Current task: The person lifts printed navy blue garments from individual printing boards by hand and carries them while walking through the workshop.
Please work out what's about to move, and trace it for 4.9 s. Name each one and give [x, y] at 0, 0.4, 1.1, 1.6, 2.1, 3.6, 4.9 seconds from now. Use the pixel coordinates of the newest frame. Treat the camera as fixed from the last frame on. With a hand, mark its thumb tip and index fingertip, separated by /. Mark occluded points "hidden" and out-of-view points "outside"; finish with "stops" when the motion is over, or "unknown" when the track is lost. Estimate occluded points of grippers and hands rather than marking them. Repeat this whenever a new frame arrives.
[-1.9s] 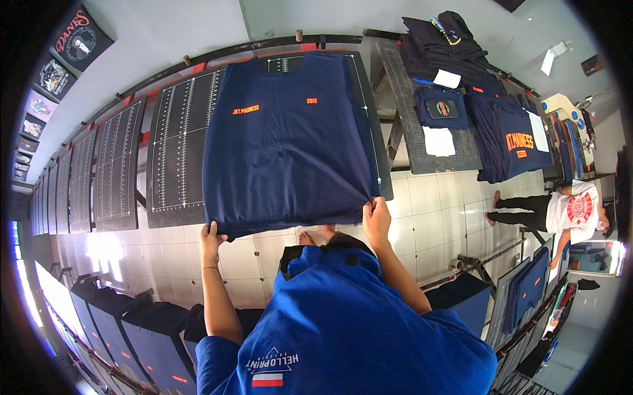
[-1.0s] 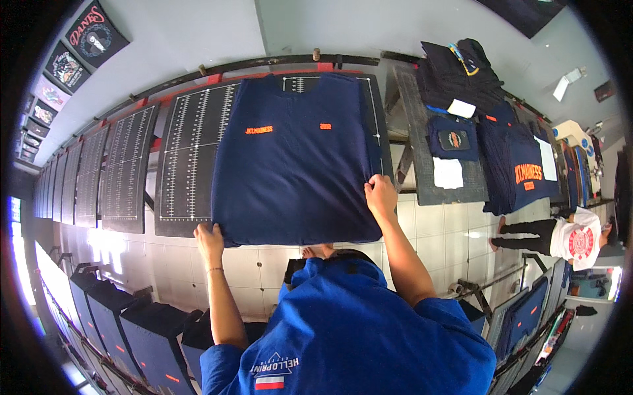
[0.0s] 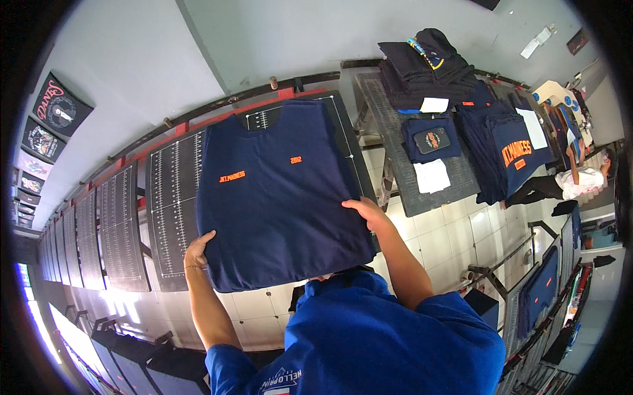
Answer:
navy printed garment: [282, 197] [274, 233] [219, 155] [263, 199] [249, 200] stops
left hand: [214, 232]/[218, 234] [181, 264]/[184, 255] [100, 220]/[112, 207] [204, 252]/[205, 255] [235, 329]/[234, 328] [146, 369]/[152, 380] [112, 345]/[113, 339]
right hand: [346, 203]/[345, 204] [379, 208]/[369, 201] [393, 126]/[383, 109] [357, 225]/[359, 222] [250, 193]/[248, 176] [100, 319]/[102, 319] [95, 341]/[103, 340]

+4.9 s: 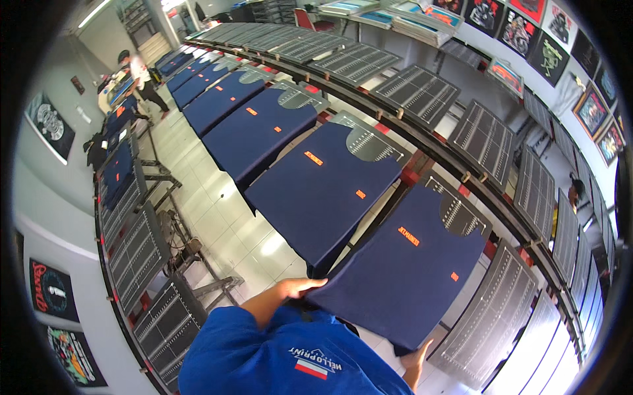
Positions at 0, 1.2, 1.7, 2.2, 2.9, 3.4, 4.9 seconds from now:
navy printed garment bundle: [405, 272] [345, 148] [295, 131] [313, 190] [318, 190] [312, 193] [227, 75]
left hand: [327, 280]/[330, 291] [288, 50]/[295, 53] [221, 71]/[229, 68] [242, 176]/[243, 173] [258, 179]/[261, 173] [237, 188]/[242, 196] [192, 57]/[201, 54]
right hand: [434, 341]/[415, 330] [485, 190]/[480, 187] [428, 239]/[427, 229] [337, 274]/[339, 273] [332, 259]/[345, 264] [326, 284]/[322, 282] [252, 91]/[273, 93]

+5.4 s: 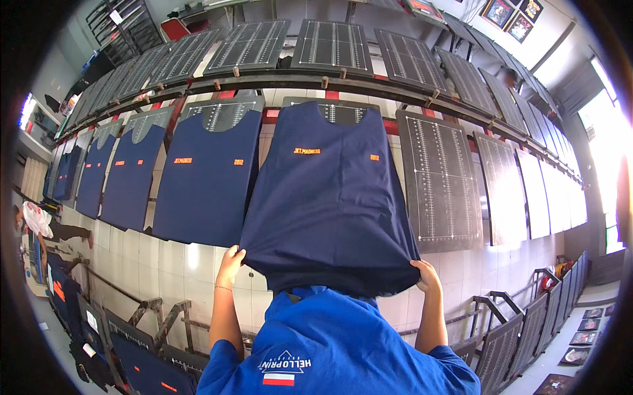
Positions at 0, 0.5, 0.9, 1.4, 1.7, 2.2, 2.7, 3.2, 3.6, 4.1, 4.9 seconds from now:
navy printed garment bundle: [331, 197] [328, 187] [331, 185] [332, 184] [360, 161] [404, 160] [402, 110] [370, 181] [372, 174] stops
navy printed garment: [205, 183] [205, 183] [205, 183] [205, 183] [205, 183] [205, 183] [205, 183] [205, 183] [205, 183] [208, 183] [179, 167]
left hand: [244, 250]/[247, 248] [267, 223]/[265, 218] [265, 208]/[269, 214] [247, 206]/[250, 207] [218, 131]/[226, 131] [204, 85]/[224, 85] [279, 57]/[288, 61] [293, 220]/[284, 228] [226, 201]/[224, 200] [152, 200]/[167, 212] [104, 163]/[109, 161]
right hand: [413, 261]/[410, 259] [400, 241]/[400, 238] [388, 214]/[374, 222] [413, 220]/[407, 220] [481, 160]/[474, 157] [550, 173]/[553, 161] [539, 145]/[533, 139] [451, 229]/[449, 228] [419, 207]/[419, 205] [261, 193]/[250, 203] [296, 169]/[286, 168]

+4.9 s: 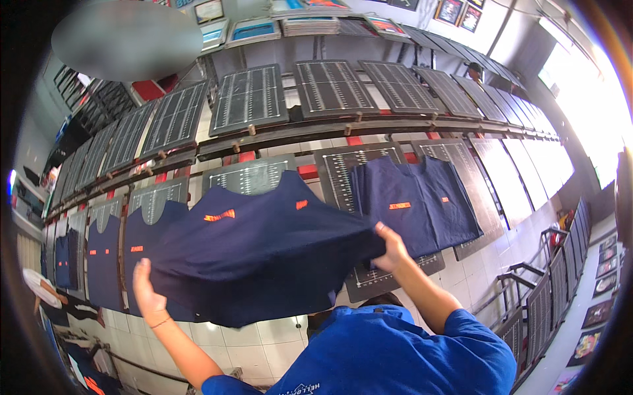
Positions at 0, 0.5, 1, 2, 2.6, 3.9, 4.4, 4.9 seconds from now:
navy printed garment: [257, 252] [496, 190] [510, 148] [482, 192] [541, 166] [447, 203] [438, 206] [432, 206]
left hand: [142, 263]/[144, 257] [230, 127]/[238, 122] [378, 80]/[368, 80] [363, 244]/[357, 236] [399, 107]/[383, 94] [344, 264]/[339, 259] [341, 272]/[339, 275] [360, 266]/[350, 274]
right hand: [378, 224]/[365, 226] [550, 172]/[539, 159] [533, 140]/[530, 136] [482, 222]/[484, 222] [556, 172]/[552, 169] [484, 233]/[482, 230] [478, 234]/[478, 232] [475, 233]/[473, 235]

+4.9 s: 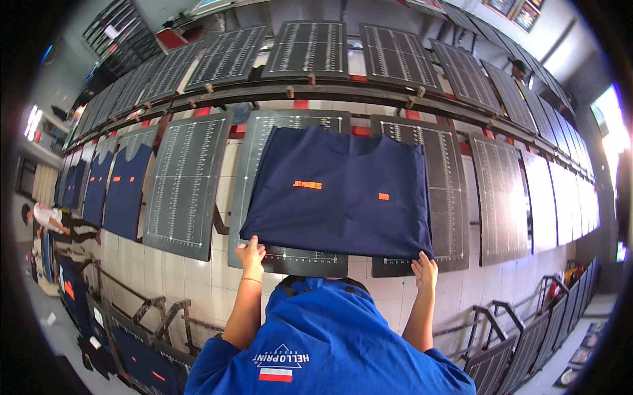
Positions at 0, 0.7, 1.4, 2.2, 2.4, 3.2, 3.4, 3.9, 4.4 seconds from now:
navy printed garment bundle: [338, 197] [214, 222] [104, 351] [146, 365] [141, 362] hidden hidden hidden hidden
navy printed garment: [338, 196] [201, 229] [105, 349] [146, 365] [141, 362] hidden hidden hidden hidden
navy printed garment: [126, 193] [126, 193] [126, 193] [126, 193] [126, 193] [135, 200] [124, 200] [67, 190] [66, 158]
left hand: [255, 235]/[251, 239] [187, 235]/[193, 223] outside [199, 373]/[202, 372] [159, 375]/[161, 377] [106, 223]/[117, 223] [106, 236]/[113, 236] [49, 198]/[52, 191] [49, 168]/[51, 164]
right hand: [422, 252]/[422, 252] [459, 129]/[451, 116] [48, 286]/[43, 274] [119, 324]/[118, 320] [110, 291]/[111, 287] [144, 239]/[153, 242] [125, 224]/[132, 225] [66, 180]/[70, 171] [60, 146]/[63, 144]

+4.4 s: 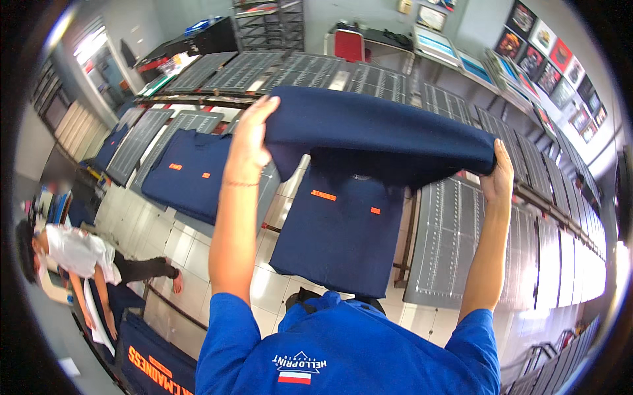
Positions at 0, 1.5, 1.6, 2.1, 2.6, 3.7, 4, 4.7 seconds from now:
navy printed garment: [376, 133] [348, 225] [347, 226] [344, 231] [343, 225] [342, 226] [344, 227] [375, 134]
left hand: [275, 99]/[282, 95] [306, 193]/[304, 189] [314, 174]/[309, 171] [325, 169]/[316, 164] [283, 220]/[279, 225] [265, 261]/[264, 264] [266, 240]/[274, 243] [281, 97]/[289, 98]
right hand: [501, 142]/[487, 137] [401, 246]/[405, 244] [404, 221]/[406, 221] [406, 194]/[403, 200] [390, 258]/[389, 265] [397, 297]/[395, 301] [393, 295]/[392, 301] [475, 137]/[469, 136]

